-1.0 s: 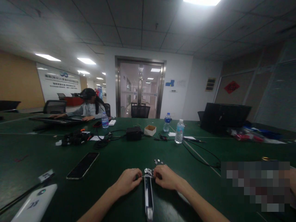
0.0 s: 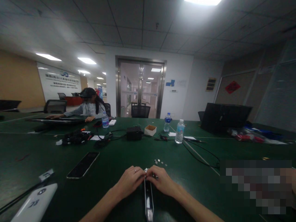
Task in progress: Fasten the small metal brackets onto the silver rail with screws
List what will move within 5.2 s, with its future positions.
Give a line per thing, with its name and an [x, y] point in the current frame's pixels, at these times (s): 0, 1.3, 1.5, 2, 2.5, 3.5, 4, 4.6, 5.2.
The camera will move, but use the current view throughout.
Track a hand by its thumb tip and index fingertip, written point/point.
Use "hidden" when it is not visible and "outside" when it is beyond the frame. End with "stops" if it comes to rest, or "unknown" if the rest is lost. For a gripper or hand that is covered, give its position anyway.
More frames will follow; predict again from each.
left hand: [143, 178]/[146, 178] [138, 181]/[139, 179] [138, 181]/[140, 179] [141, 180]/[142, 179] [141, 181]/[142, 179] [141, 182]/[142, 180] [141, 182]/[142, 180] [142, 178]/[143, 175] [143, 177]/[146, 176]
right hand: [148, 178]/[147, 179] [155, 178]/[155, 180] [155, 178]/[155, 180] [154, 179]/[154, 181] [158, 168]/[158, 170] [163, 163]/[159, 160] [164, 165]/[163, 166] [154, 171]/[153, 172] [147, 176]/[146, 175]

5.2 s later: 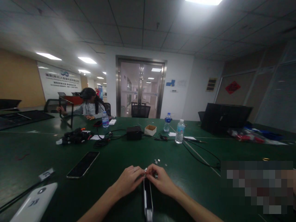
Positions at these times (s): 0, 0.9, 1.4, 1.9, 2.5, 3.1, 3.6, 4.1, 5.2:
left hand: [143, 177]/[146, 176] [139, 178]/[140, 177] [138, 180]/[139, 180] [139, 179]/[140, 180] [140, 178]/[140, 180] [139, 178]/[140, 180] [139, 177]/[141, 179] [141, 176]/[143, 179] [141, 180]/[143, 179]
right hand: [147, 175]/[146, 175] [153, 173]/[152, 174] [154, 178]/[155, 180] stops

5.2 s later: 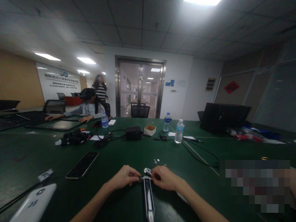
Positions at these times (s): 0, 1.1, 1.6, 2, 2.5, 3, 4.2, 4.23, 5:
right hand: [154, 180]/[154, 181] [155, 180]/[154, 181] [155, 180]/[154, 181] [155, 179]/[155, 181] [155, 179]/[154, 181] [159, 166]/[159, 167] [166, 170]/[166, 169] [166, 171]/[166, 170] [151, 174]/[150, 174]

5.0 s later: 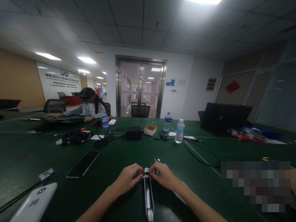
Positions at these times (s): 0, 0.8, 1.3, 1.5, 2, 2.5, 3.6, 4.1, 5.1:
right hand: [151, 173]/[150, 174] [147, 176]/[146, 176] [155, 174]/[155, 176] [156, 178]/[156, 181] [156, 179]/[156, 182] [155, 179]/[156, 181] [161, 164]/[157, 162] [161, 163]/[160, 165] [162, 162]/[161, 164]

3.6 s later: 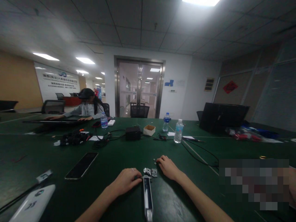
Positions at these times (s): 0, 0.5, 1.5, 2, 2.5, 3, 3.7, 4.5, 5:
right hand: [160, 164]/[156, 162] [160, 164]/[160, 165] [161, 163]/[160, 164] [160, 166]/[160, 168] [162, 167]/[160, 168] [162, 168]/[159, 167] [157, 171]/[154, 170] [146, 175]/[145, 174] [145, 178]/[145, 173]

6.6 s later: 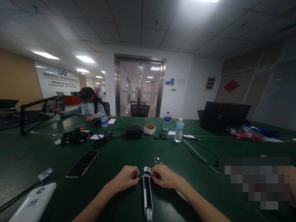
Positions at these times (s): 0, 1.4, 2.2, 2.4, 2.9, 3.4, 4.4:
right hand: [154, 178]/[153, 179] [164, 164]/[161, 164] [162, 162]/[159, 161] [164, 161]/[161, 161] [162, 159]/[159, 157] [150, 170]/[150, 171] [202, 190]/[200, 190]

